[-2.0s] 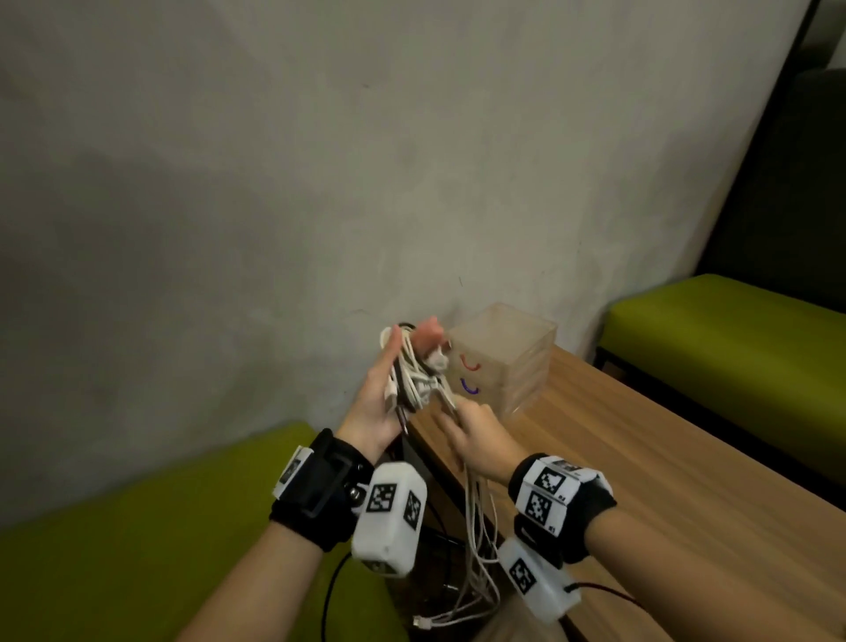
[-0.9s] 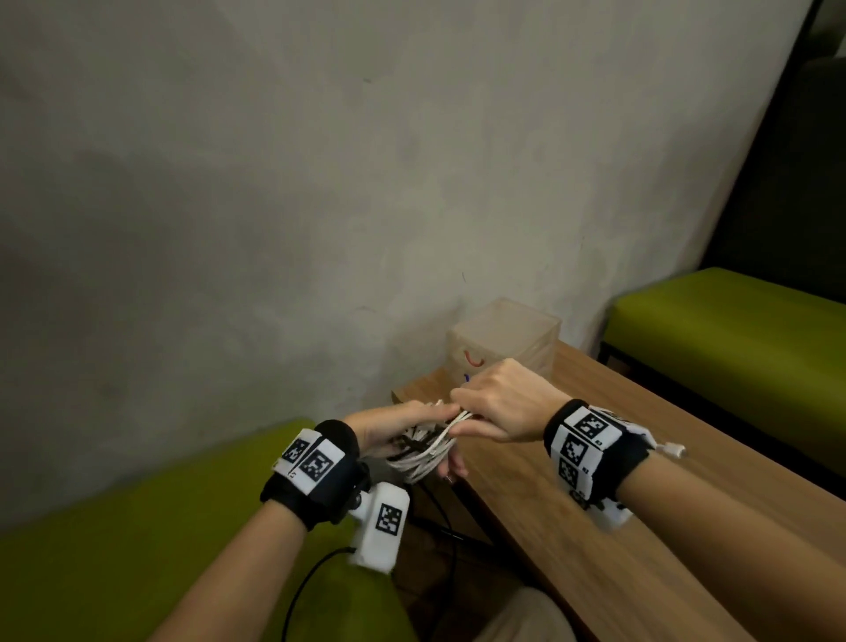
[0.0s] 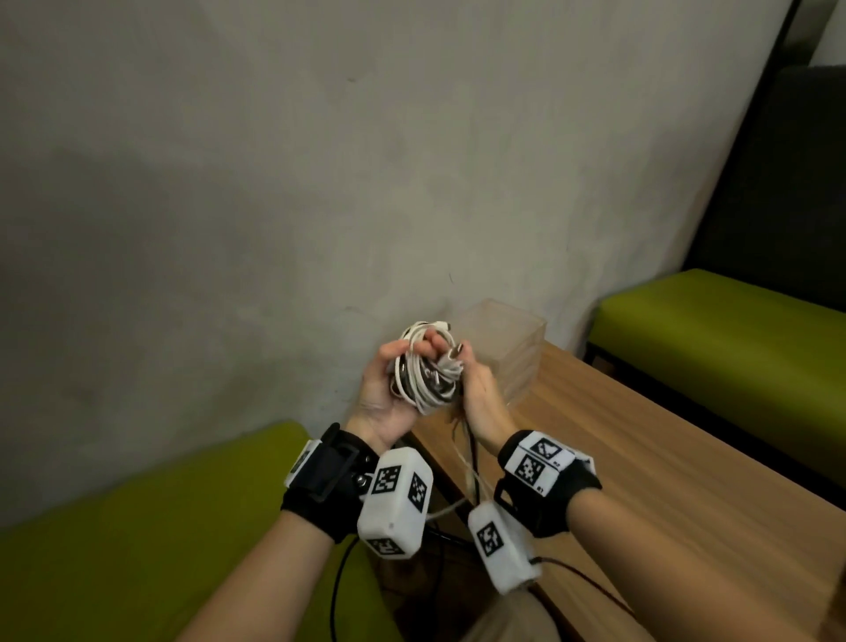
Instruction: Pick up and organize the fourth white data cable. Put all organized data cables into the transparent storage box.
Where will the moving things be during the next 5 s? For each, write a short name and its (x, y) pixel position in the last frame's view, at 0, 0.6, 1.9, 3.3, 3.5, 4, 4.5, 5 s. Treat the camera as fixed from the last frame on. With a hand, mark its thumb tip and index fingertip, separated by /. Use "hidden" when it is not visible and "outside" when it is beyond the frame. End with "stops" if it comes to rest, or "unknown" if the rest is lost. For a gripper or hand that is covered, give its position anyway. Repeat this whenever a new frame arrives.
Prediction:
bundle of white data cables: (427, 367) (391, 333) (424, 434) (455, 423) (449, 412) (440, 395) (489, 392) (513, 382)
transparent storage box with drawers: (500, 351) (500, 351) (500, 351) (500, 351) (500, 351) (488, 343) (517, 398) (523, 393)
left hand: (432, 343)/(449, 339) (413, 313)/(414, 303) (439, 401)/(453, 421) (481, 387)/(469, 355) (469, 372)/(470, 370) (449, 355)/(451, 361) (497, 349)/(498, 357) (522, 341)/(521, 348)
right hand: (460, 338)/(420, 356) (400, 422)/(415, 434) (447, 391)/(415, 377) (435, 417)/(456, 367) (436, 399)/(462, 366) (482, 366)/(485, 333) (552, 406)/(528, 373) (525, 449)/(533, 433)

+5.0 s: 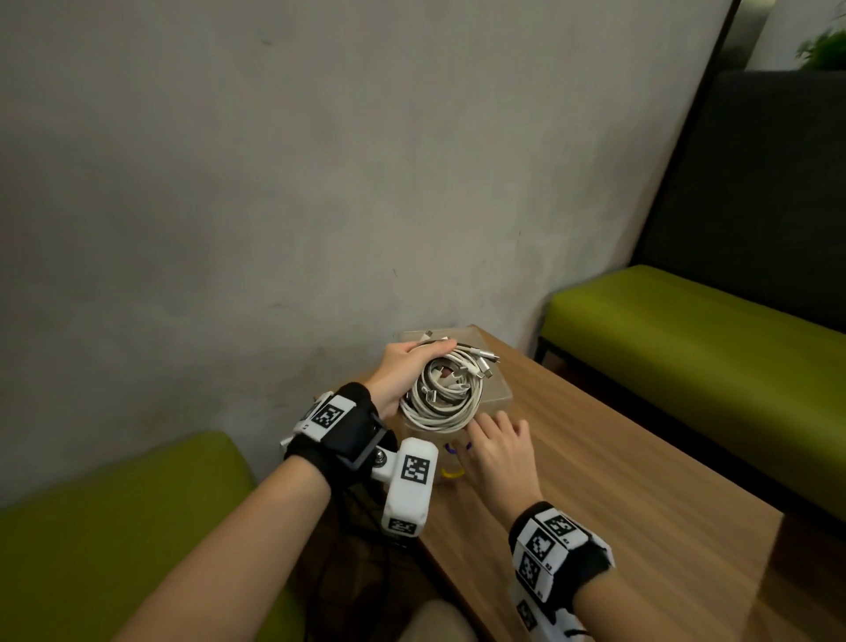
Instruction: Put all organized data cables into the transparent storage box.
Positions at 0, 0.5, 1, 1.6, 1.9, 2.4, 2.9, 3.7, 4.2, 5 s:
bundle of white data cables: (446, 388) (433, 394) (433, 395) (466, 443) (458, 445) (447, 454) (438, 458) (442, 450) (440, 452) (443, 440)
left hand: (456, 343)/(455, 350) (447, 351)/(447, 358) (442, 352)/(443, 362) (485, 399)/(462, 409) (479, 410)/(464, 418) (467, 424)/(457, 432) (465, 419)/(457, 435) (444, 407)/(449, 422) (477, 412)/(443, 415) (466, 388)/(467, 395)
right hand: (461, 458)/(469, 442) (463, 452)/(472, 446) (480, 499)/(492, 501) (465, 501)/(485, 429) (467, 505)/(502, 407) (463, 508)/(470, 435) (455, 512)/(458, 438) (459, 498)/(467, 403) (462, 504)/(457, 416) (451, 497)/(447, 414)

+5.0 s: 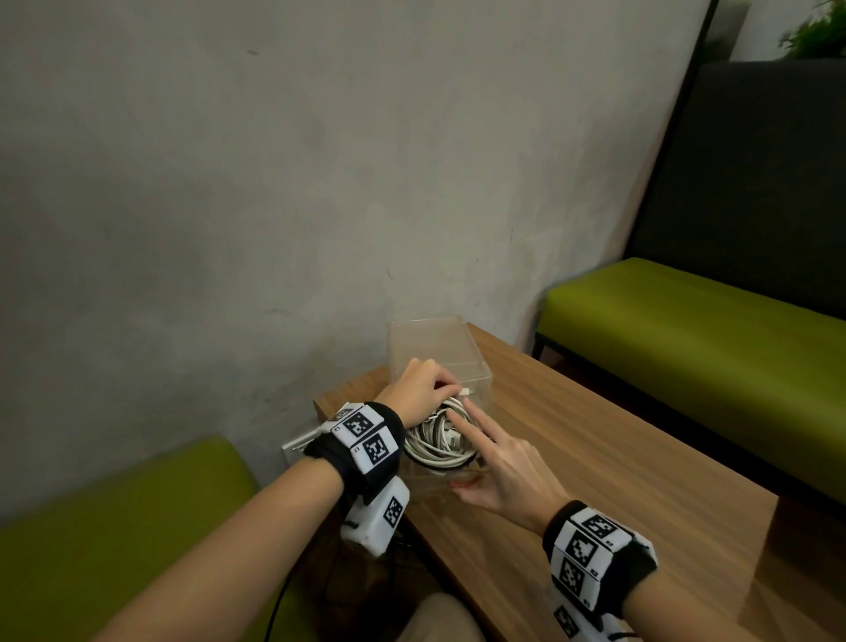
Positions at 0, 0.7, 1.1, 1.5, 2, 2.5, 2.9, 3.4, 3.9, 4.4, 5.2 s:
bundle of white data cables: (440, 436) (437, 429) (438, 426) (440, 416) (441, 416) (446, 420) stops
left hand: (461, 384)/(463, 390) (442, 400)/(445, 404) (443, 376)/(440, 380) (416, 365)/(420, 374) (414, 385)/(425, 377) (427, 381)/(432, 379) (425, 381)/(431, 379) (429, 384)/(421, 375) (428, 383)/(404, 346) (431, 390)/(427, 358) (456, 409)/(428, 360)
right hand: (450, 490)/(444, 409) (451, 482)/(444, 402) (443, 481)/(440, 401) (447, 472)/(454, 398) (443, 474)/(454, 395) (445, 473)/(454, 393) (445, 471)/(456, 389) (446, 471)/(455, 382) (452, 470)/(455, 382) (437, 476)/(485, 365) (442, 474)/(460, 382)

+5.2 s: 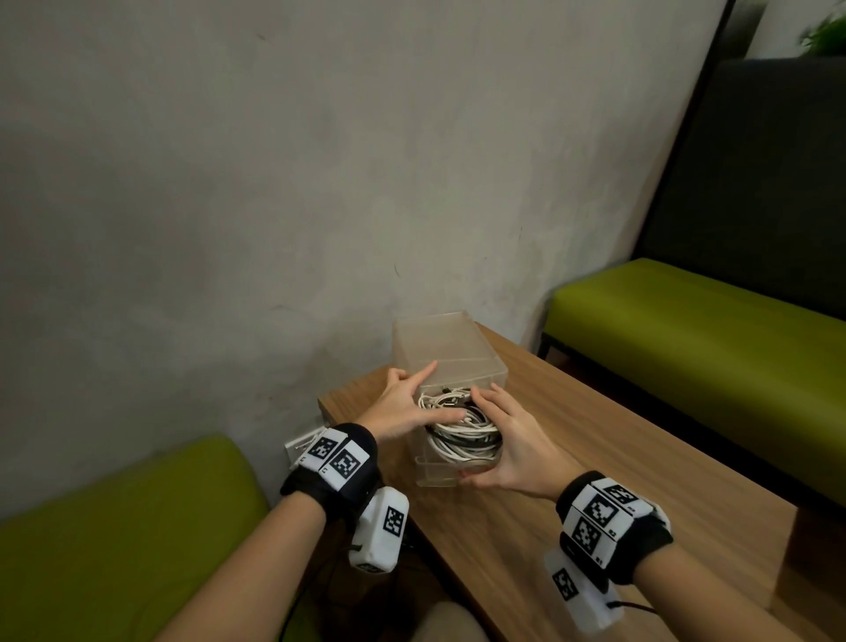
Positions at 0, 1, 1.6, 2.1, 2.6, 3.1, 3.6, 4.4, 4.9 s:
bundle of white data cables: (461, 426) (460, 416) (459, 421) (447, 433) (444, 425) (444, 424) (442, 428) (435, 412) (433, 417)
transparent storage box with drawers: (451, 385) (446, 381) (447, 384) (442, 392) (437, 389) (437, 389) (439, 387) (432, 384) (432, 386)
left hand: (468, 414)/(437, 361) (466, 446)/(456, 371) (456, 432)/(458, 376) (431, 441)/(443, 383) (439, 469)/(452, 393) (428, 467)/(445, 393) (432, 467)/(442, 408) (423, 439)/(429, 403) (417, 450)/(411, 405)
right hand: (453, 481)/(471, 385) (453, 475)/(477, 364) (462, 471)/(474, 370) (451, 494)/(469, 390) (442, 478)/(486, 363) (453, 478)/(482, 365) (449, 478)/(440, 391) (444, 449)/(438, 391) (440, 454)/(464, 377)

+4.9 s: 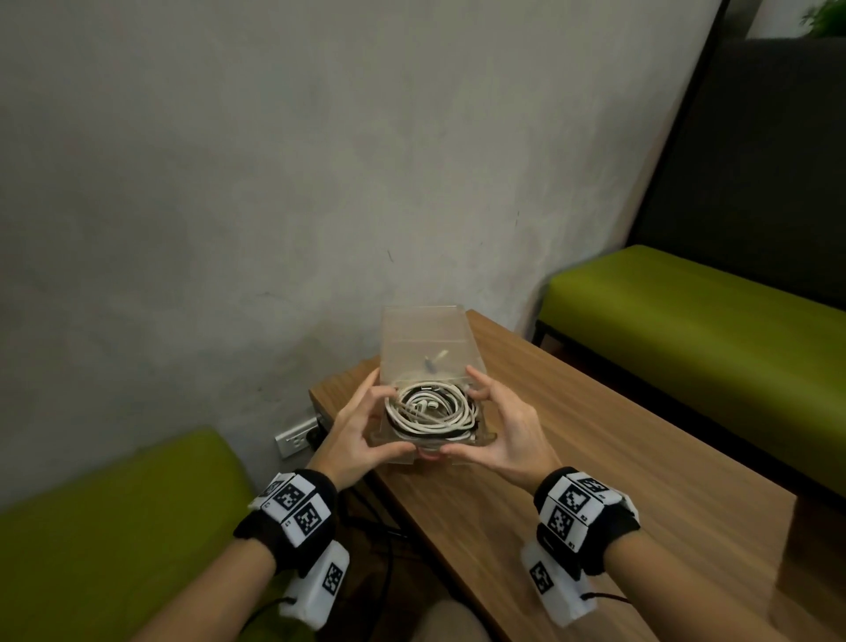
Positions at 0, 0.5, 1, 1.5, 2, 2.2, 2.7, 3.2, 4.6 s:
bundle of white data cables: (432, 410) (433, 408) (431, 406) (430, 405) (427, 402) (428, 399) (423, 392) stops
left hand: (417, 446)/(409, 397) (422, 456)/(388, 347) (416, 443)/(417, 387) (417, 442)/(418, 387) (415, 435)/(421, 384) (415, 430)/(422, 382) (409, 426)/(397, 389) (402, 422)/(390, 415) (414, 425)/(420, 403)
right hand: (440, 448)/(465, 368) (445, 454)/(467, 360) (443, 445)/(438, 381) (443, 442)/(439, 381) (442, 433)/(438, 378) (437, 429)/(435, 385) (452, 423)/(467, 364) (433, 404)/(459, 394) (424, 416)/(455, 348)

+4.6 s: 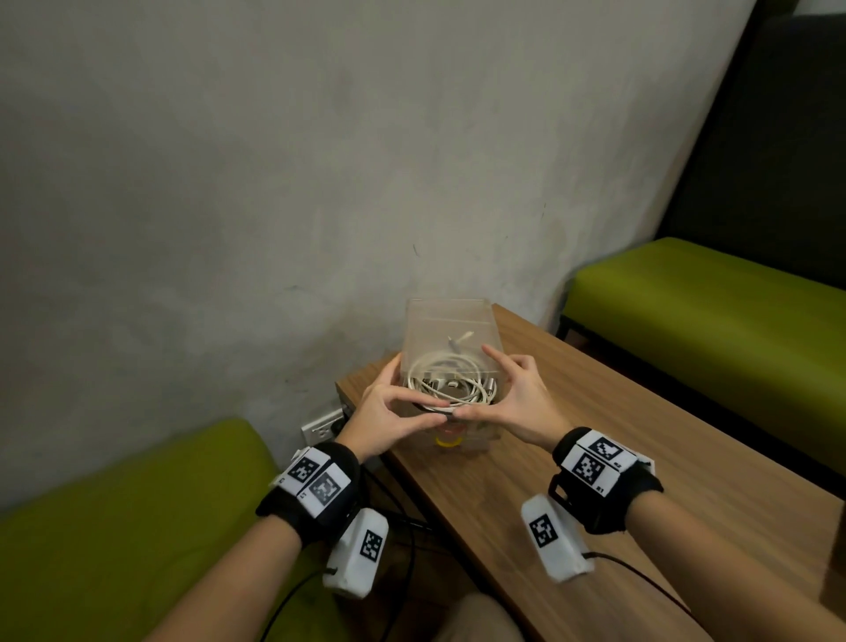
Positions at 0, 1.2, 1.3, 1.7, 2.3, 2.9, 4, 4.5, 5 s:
bundle of white data cables: (451, 381) (451, 382) (451, 382) (452, 384) (450, 388) (451, 379) (463, 371) (479, 360) (488, 338)
transparent storage box with drawers: (452, 373) (453, 370) (454, 376) (453, 375) (453, 378) (453, 386) (464, 395) (486, 384) (507, 364)
left hand: (444, 418)/(451, 397) (448, 415)/(443, 404) (454, 414)/(443, 408) (457, 422)/(445, 408) (457, 440)/(436, 345) (450, 416)/(412, 357) (445, 410)/(417, 392) (432, 376)/(421, 343) (478, 340)/(434, 311)
right hand: (455, 410)/(484, 342) (459, 415)/(482, 340) (462, 413)/(482, 339) (461, 416)/(484, 339) (461, 404)/(504, 333) (469, 418)/(477, 369) (488, 420)/(516, 383) (474, 405)/(523, 392) (484, 393)/(509, 376)

